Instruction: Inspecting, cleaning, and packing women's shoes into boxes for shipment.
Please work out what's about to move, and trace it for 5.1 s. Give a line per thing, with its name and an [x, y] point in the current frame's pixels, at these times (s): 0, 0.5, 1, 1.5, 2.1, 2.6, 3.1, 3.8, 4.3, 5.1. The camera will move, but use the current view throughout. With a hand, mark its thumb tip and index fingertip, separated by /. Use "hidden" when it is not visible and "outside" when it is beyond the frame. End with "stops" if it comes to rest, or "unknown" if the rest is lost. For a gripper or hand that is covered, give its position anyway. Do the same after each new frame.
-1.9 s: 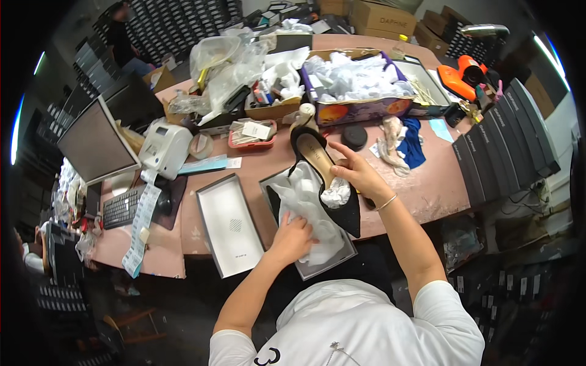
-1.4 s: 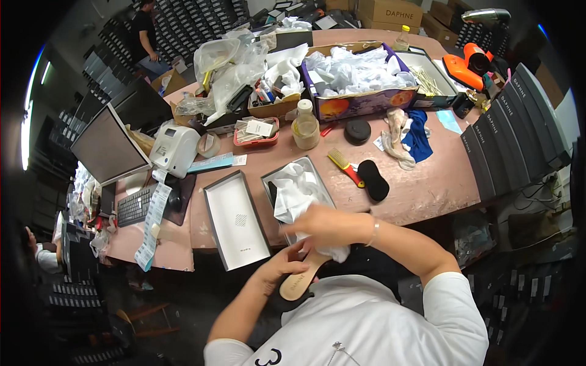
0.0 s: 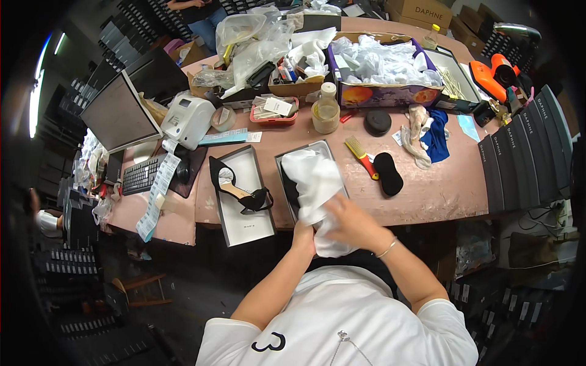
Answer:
black pointed high-heel shoe: [290, 190] [280, 184] [277, 212] [278, 220] [284, 205] [294, 197] [313, 188] [320, 218] [299, 226] [297, 214]
white tissue wrapping paper: [316, 190] [342, 175] [333, 167] [309, 198] [318, 190] stops
left hand: [313, 206]/[317, 201] [295, 199]/[312, 197] [276, 209]/[296, 202] [249, 212]/[292, 212] [253, 200]/[296, 188] [269, 179]/[302, 177] [283, 173]/[325, 170] [303, 197]/[333, 204] [277, 207]/[313, 209] [271, 185]/[306, 189]
right hand: [335, 218]/[328, 204] [363, 174]/[361, 156] [340, 248]/[333, 232] [307, 198]/[301, 170] [328, 226]/[325, 182] [324, 265]/[313, 239] [383, 183]/[385, 166] [328, 201]/[328, 198] [308, 232]/[308, 223] [304, 235]/[298, 231]

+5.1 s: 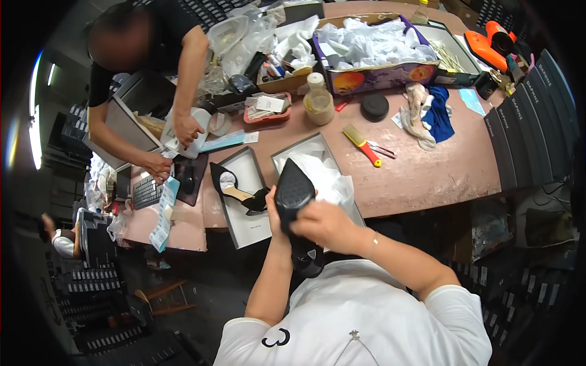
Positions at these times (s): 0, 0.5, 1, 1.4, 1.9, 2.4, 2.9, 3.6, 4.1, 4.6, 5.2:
black pointed high-heel shoe: [236, 190] [236, 190] [236, 190] [236, 190] [240, 193] [223, 203] [282, 213] [327, 247] [297, 217] [256, 221] [242, 219]
black pointed high-heel shoe: [299, 212] [272, 197] [265, 198] [272, 186] [309, 176] stops
black oval polishing sponge: hidden [295, 236] [344, 207] [358, 200] [375, 112] [394, 180] [370, 189] [321, 198] [320, 217] [319, 236] [278, 245]
left hand: [269, 186]/[304, 186] [233, 179]/[263, 165] [225, 186]/[259, 163] [236, 172]/[268, 151] [253, 204]/[233, 189] [227, 222]/[215, 204] [302, 231]/[314, 212] [343, 279]/[341, 269] [274, 211]/[316, 221] [230, 205]/[270, 202] [227, 219]/[271, 205]
right hand: [305, 233]/[298, 230] [318, 249]/[305, 241] [351, 226]/[347, 213] [371, 213]/[363, 200] [386, 109]/[383, 100] [392, 178]/[391, 167] [372, 192]/[369, 174] [329, 229]/[328, 225] [314, 266]/[309, 263] [327, 242]/[326, 236] [298, 251]/[276, 245]

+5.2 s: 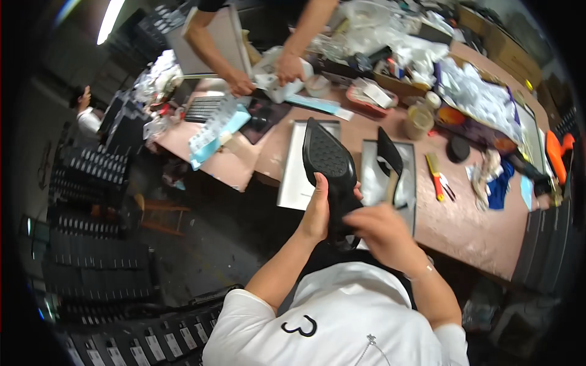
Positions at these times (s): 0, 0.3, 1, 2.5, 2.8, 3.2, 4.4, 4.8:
black pointed high-heel shoe: [331, 178] [325, 178] [358, 207] [311, 159] stops
black oval polishing sponge: [348, 220] [383, 230] [400, 207] [380, 171] [388, 177] [422, 232] [445, 181] [445, 181]
long strip of printed labels: [218, 131] [218, 131] [218, 131] [252, 25] [262, 26] [278, 80] hidden hidden
left hand: [313, 171]/[355, 181] [301, 159]/[346, 170] [343, 193]/[376, 212] [326, 44]/[324, 38] [288, 10]/[294, 16] [307, 64]/[308, 65] [270, 125]/[266, 123] [277, 104]/[271, 102]
right hand: [362, 234]/[351, 218] [392, 244]/[390, 229] [403, 224]/[403, 210] [378, 177]/[381, 162] [387, 185]/[390, 169] [421, 240]/[426, 226] [358, 195]/[356, 181] [341, 174]/[337, 161]

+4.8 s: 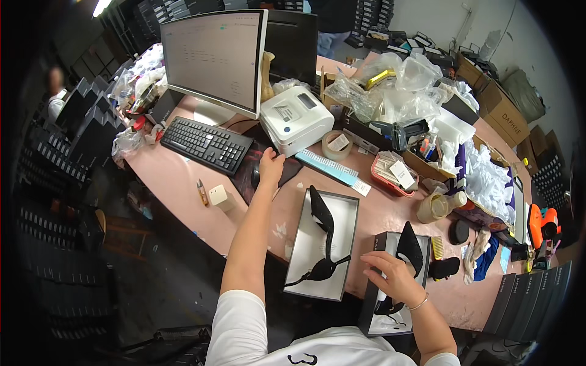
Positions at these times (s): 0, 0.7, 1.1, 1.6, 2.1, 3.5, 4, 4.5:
white label printer: [297, 120] [302, 130] [305, 131] [304, 129] [304, 131] [303, 123] stops
left hand: [282, 155]/[274, 148] [303, 172]/[298, 164] [263, 134]/[264, 129] [272, 140]/[271, 128] [271, 140]/[268, 124] [284, 148]/[285, 152] [283, 155]/[281, 153] [283, 146]/[280, 135]
right hand: [367, 274]/[365, 260] [359, 254]/[356, 242] [324, 173]/[331, 161] [310, 165]/[327, 149] [310, 165]/[326, 151] [324, 125]/[352, 109] stops

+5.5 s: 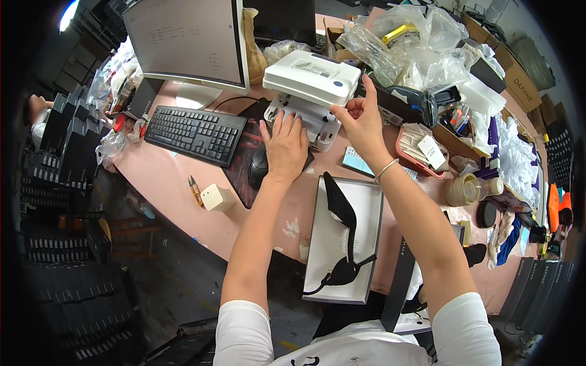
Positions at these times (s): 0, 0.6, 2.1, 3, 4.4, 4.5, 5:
left hand: [302, 132]/[297, 119] [339, 111]/[327, 88] [278, 122]/[277, 111] [354, 114]/[343, 91] [275, 100]/[257, 103] [277, 95]/[260, 101] [278, 102]/[258, 103]
right hand: [330, 110]/[363, 79] [336, 97]/[367, 69] [334, 97]/[366, 68] [336, 97]/[366, 69] [331, 129]/[361, 101] [337, 117]/[367, 99] [334, 121]/[361, 102]

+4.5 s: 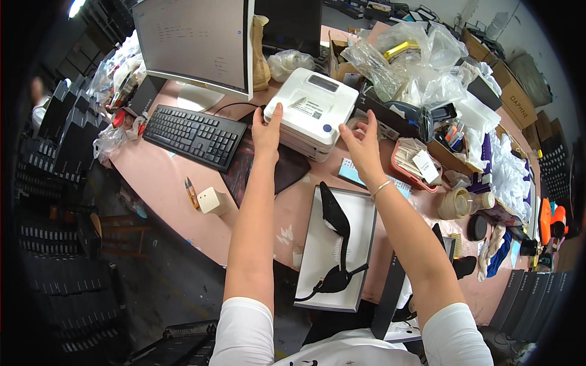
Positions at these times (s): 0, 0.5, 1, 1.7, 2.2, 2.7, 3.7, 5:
black pointed high-heel shoe: [340, 240] [340, 240] [340, 240] [340, 240] [328, 233] [341, 257] [413, 338] [345, 274]
black pointed high-heel shoe: [434, 247] [434, 247] [434, 247] [434, 247] [449, 289] [414, 297] [434, 320] [413, 290]
white label printer: [310, 111] [312, 113] [383, 163] stops
left hand: [280, 104]/[262, 108] [280, 111]/[260, 111] [325, 325]/[337, 283] unknown
right hand: [338, 130]/[367, 114] [334, 133]/[361, 116] [476, 281]/[487, 265] [402, 326]/[414, 308] [411, 338]/[430, 320] [409, 331]/[415, 319] [459, 294]/[438, 295] [437, 281]/[438, 273]

